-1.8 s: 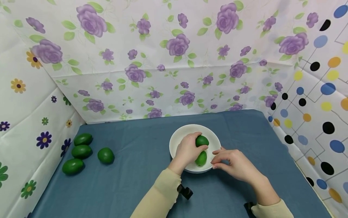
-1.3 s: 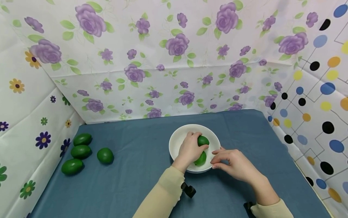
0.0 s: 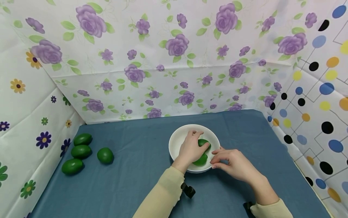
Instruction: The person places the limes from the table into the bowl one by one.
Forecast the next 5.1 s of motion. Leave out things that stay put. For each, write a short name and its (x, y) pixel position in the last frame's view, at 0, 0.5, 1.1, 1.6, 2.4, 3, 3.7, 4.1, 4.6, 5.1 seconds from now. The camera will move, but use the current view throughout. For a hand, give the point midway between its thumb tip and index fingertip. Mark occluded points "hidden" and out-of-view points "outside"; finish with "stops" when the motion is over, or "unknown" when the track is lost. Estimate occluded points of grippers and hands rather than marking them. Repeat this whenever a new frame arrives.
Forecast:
left hand: (204, 136) (204, 132) (196, 132) (171, 145) (118, 148) (108, 150) (110, 150) stops

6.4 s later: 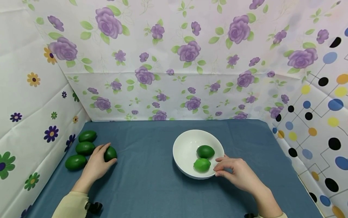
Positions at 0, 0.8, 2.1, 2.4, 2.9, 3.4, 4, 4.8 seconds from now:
dark green lime: hidden (109, 154) (109, 155) (109, 155) (109, 155) (110, 155) (115, 155) (122, 151)

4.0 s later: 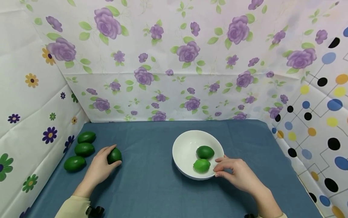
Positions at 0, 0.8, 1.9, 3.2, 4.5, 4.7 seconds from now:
dark green lime: (114, 156) (121, 152) (141, 151) (162, 152) (188, 156) (189, 157)
left hand: (119, 152) (125, 149) (144, 149) (166, 150) (190, 153) (192, 155)

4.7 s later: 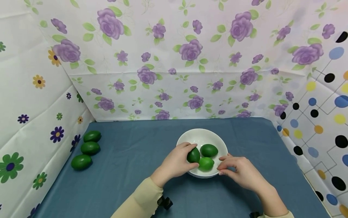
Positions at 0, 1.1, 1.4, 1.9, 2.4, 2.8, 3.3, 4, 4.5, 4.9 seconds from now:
dark green lime: (192, 155) (193, 161) (194, 162) (194, 163) stops
left hand: (196, 153) (194, 164) (194, 167) (197, 164) (199, 159) (199, 153) (198, 151) (191, 149) (174, 151) (153, 150)

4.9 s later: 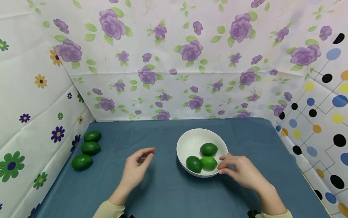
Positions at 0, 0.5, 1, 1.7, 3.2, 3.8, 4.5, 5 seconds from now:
left hand: (153, 150) (121, 150) (83, 156) (77, 153) (78, 153) (77, 155) (77, 151) (79, 149)

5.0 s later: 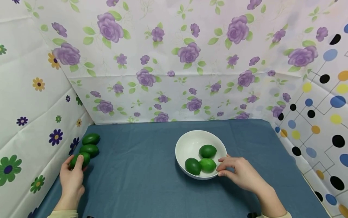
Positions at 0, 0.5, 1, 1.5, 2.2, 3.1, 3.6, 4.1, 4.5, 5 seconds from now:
dark green lime: (80, 160) (87, 159) (95, 156) (105, 155) (122, 153) (156, 145) (170, 144) (179, 148) (184, 152) (187, 152)
left hand: (77, 152) (85, 151) (93, 149) (104, 148) (121, 146) (154, 137) (168, 137) (179, 143) (185, 146) (191, 149)

